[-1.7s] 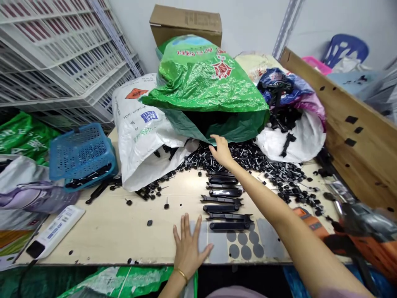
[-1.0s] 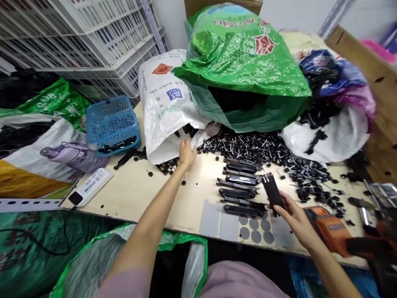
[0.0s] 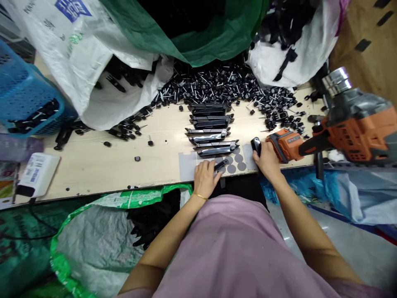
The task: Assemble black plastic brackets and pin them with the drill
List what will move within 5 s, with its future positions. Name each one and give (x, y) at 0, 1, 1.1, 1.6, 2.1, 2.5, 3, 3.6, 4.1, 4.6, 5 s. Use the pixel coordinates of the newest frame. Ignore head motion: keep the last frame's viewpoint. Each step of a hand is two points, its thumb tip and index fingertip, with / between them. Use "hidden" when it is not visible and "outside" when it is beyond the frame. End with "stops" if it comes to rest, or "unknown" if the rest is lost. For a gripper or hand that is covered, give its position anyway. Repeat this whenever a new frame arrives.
black plastic channel bracket: (257, 148) (178, 160) (179, 161) (179, 161) (179, 161) (178, 161) (179, 160) (179, 161) (178, 161) (176, 159) (175, 160)
short black plastic link: (220, 165) (163, 165) (163, 166) (163, 168) (163, 165) (161, 167) (166, 164) (165, 162) (164, 161) (162, 156) (162, 159)
left hand: (221, 171)/(215, 162) (173, 167)/(170, 158) (173, 167)/(170, 158) (173, 166)/(171, 158) (171, 162)/(169, 156) (171, 164)/(168, 158) (175, 165)/(171, 158) (176, 162)/(174, 156) (174, 161)/(173, 152) stops
right hand: (256, 151)/(259, 145) (183, 166)/(172, 153) (183, 167)/(172, 153) (183, 167)/(171, 153) (183, 167)/(172, 153) (183, 166)/(172, 153) (183, 166)/(172, 154) (183, 166)/(173, 153) (184, 166)/(171, 151) (183, 166)/(168, 147) (183, 165)/(168, 148)

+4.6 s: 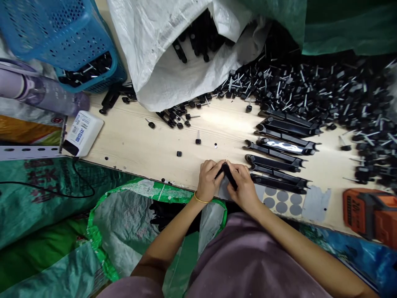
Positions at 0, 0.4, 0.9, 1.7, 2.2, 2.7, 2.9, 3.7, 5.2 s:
black plastic channel bracket: (230, 176) (228, 177) (239, 188) (240, 177) (236, 187) (230, 183) (243, 203) (272, 229) (280, 246)
short black plastic link: (219, 172) (218, 176) (231, 179) (222, 191) (216, 199) (237, 238) (247, 255) (284, 280) outside
long black forked arm: hidden hidden outside outside (301, 231) (336, 223) (329, 224) (340, 219) (324, 221)
left hand: (226, 173)/(227, 162) (224, 172)/(225, 161) (227, 184)/(240, 171) (241, 184)/(242, 169) (285, 211)/(280, 197) (228, 184)/(234, 179) (246, 207)/(242, 197) (275, 233)/(277, 216) (271, 249)/(275, 234)
right hand: (232, 184)/(226, 161) (231, 183)/(226, 161) (306, 179)/(302, 163) outside (347, 235)/(334, 208) (314, 213)/(296, 207) (300, 218)/(282, 207) (322, 223)/(295, 223) (315, 232)/(292, 241)

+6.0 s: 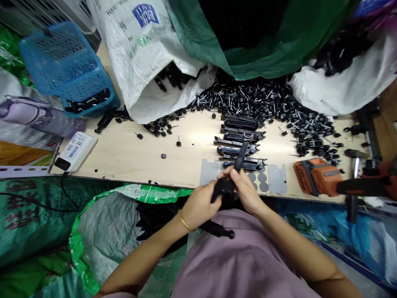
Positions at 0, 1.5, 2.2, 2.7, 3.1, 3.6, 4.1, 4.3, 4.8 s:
black plastic channel bracket: (219, 192) (240, 174) (241, 176) (240, 175) (239, 172) (240, 169) (238, 174) (239, 174) (244, 178)
short black plastic link: (219, 229) (228, 186) (229, 190) (227, 188) (223, 181) (224, 178) (224, 183) (224, 184) hidden
long black forked arm: (239, 161) (271, 178) (283, 175) (281, 178) (281, 180) (280, 179) (280, 184) (276, 184) (281, 183)
black-headed metal pin: (178, 142) (194, 148) hidden hidden hidden hidden hidden hidden hidden
black-headed metal pin: (283, 132) (278, 152) hidden hidden hidden hidden hidden hidden hidden
left hand: (218, 194)/(221, 186) (194, 153)/(193, 146) (226, 179)/(231, 174) (228, 182)/(229, 170) (229, 190)/(224, 172) (226, 188)/(222, 172) (226, 192)/(219, 175) (228, 194)/(221, 175) (229, 194)/(237, 180)
right hand: (231, 171)/(223, 174) (280, 157)/(278, 151) (258, 176)/(257, 173) (258, 185)/(256, 173) (257, 185)/(258, 172) (258, 183)/(257, 169) (249, 190)/(249, 172) (234, 184)/(223, 174) (254, 193)/(246, 183)

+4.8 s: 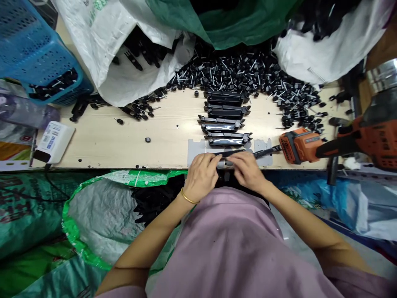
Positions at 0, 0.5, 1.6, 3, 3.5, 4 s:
black plastic channel bracket: (228, 154) (223, 164) (231, 193) (250, 201) (229, 159) (231, 158)
long black forked arm: (262, 153) (244, 172) (247, 190) (267, 199) (249, 159) (242, 155)
left hand: (213, 169)/(221, 156) (214, 199)/(231, 166) (248, 205)/(243, 175) (271, 219)/(260, 176) (253, 169)/(253, 154) (248, 109)/(230, 94)
right hand: (238, 166)/(228, 157) (250, 176)/(250, 168) (244, 199)/(246, 204) unknown

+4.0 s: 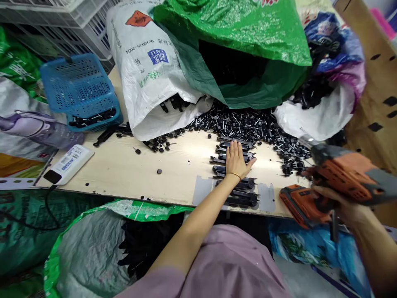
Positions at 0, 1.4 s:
left hand: (255, 157)/(240, 141) (254, 161)/(248, 160)

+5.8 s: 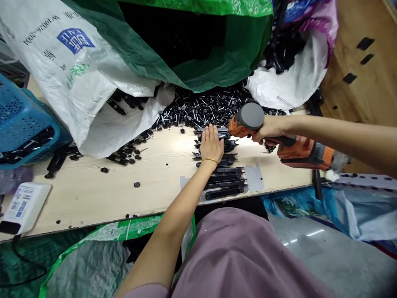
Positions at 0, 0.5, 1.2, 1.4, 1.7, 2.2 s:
orange cordless drill: (273, 134) (281, 144) (275, 154) (286, 164) (276, 170) (284, 177)
left hand: (222, 140)/(215, 127) (223, 140)/(214, 126) (223, 140)/(217, 126) (226, 146)/(219, 131) (223, 153)/(219, 137) (225, 160)/(221, 143)
right hand: (250, 145)/(250, 140) (256, 156)/(258, 149) (258, 164)/(257, 158) (264, 175)/(261, 166) (260, 180)/(260, 176) (267, 188)/(264, 181)

